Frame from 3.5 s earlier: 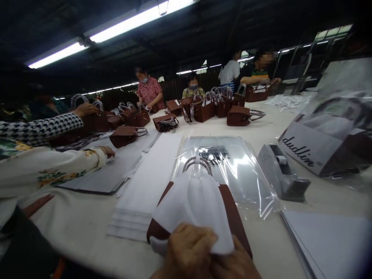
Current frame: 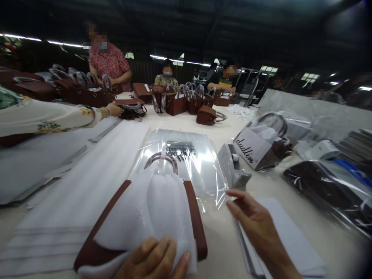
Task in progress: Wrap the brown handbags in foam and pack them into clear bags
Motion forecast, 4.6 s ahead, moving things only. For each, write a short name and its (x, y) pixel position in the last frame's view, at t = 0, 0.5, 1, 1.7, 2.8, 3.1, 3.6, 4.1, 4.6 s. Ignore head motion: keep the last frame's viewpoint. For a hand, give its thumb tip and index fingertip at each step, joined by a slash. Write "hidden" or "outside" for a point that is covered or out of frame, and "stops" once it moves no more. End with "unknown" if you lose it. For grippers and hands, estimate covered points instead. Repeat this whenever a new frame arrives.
brown handbag: (148, 223) (147, 223) (146, 222) (146, 221) (141, 222) (141, 238) (124, 244) (125, 233) (132, 241)
white foam wrap sheet: (151, 219) (149, 218) (148, 217) (147, 213) (127, 220) (139, 228) (139, 240) (128, 226) (134, 236)

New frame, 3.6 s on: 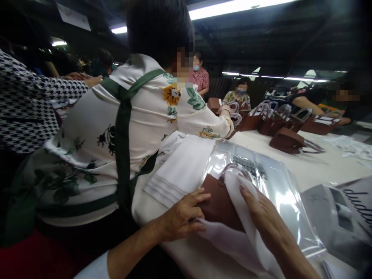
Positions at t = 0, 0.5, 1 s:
white foam wrap sheet: (247, 217) (238, 203) (237, 213)
left hand: (206, 230)/(204, 224) (211, 208)/(215, 205) (204, 208)/(205, 197)
right hand: (243, 187)/(237, 178) (216, 215)/(209, 193) (215, 233)/(203, 212)

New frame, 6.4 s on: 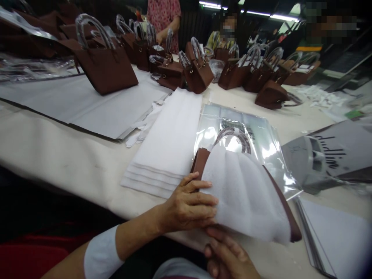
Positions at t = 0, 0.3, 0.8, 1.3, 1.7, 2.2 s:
brown handbag: (243, 192) (246, 194) (248, 196) (263, 204) (266, 203) (294, 211)
white foam wrap sheet: (244, 192) (246, 194) (244, 193) (262, 206) (250, 202) (280, 218)
left hand: (214, 223)/(213, 215) (212, 225)/(215, 214) (206, 220)/(212, 219) (194, 235)/(205, 236) (211, 202)/(218, 198) (267, 166)/(267, 147)

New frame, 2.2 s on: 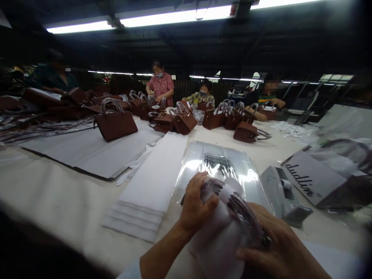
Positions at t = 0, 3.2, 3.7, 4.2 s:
clear plastic bag: (216, 172) (216, 172) (202, 169) (223, 184)

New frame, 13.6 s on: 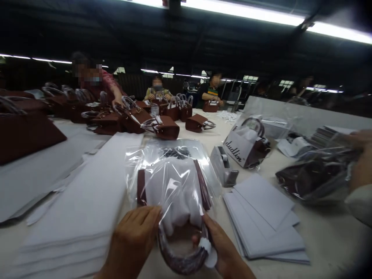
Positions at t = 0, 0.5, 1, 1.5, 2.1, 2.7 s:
white paper sheet: (264, 200) (265, 198) (262, 208) (251, 225) (250, 211) (268, 204)
left hand: (157, 217)/(163, 209) (167, 226)/(171, 210) unknown
right hand: (202, 213)/(195, 225) (249, 201)/(257, 191) (268, 227)/(263, 214) (245, 250)/(241, 242) (256, 247)/(249, 234) (251, 209)/(255, 200)

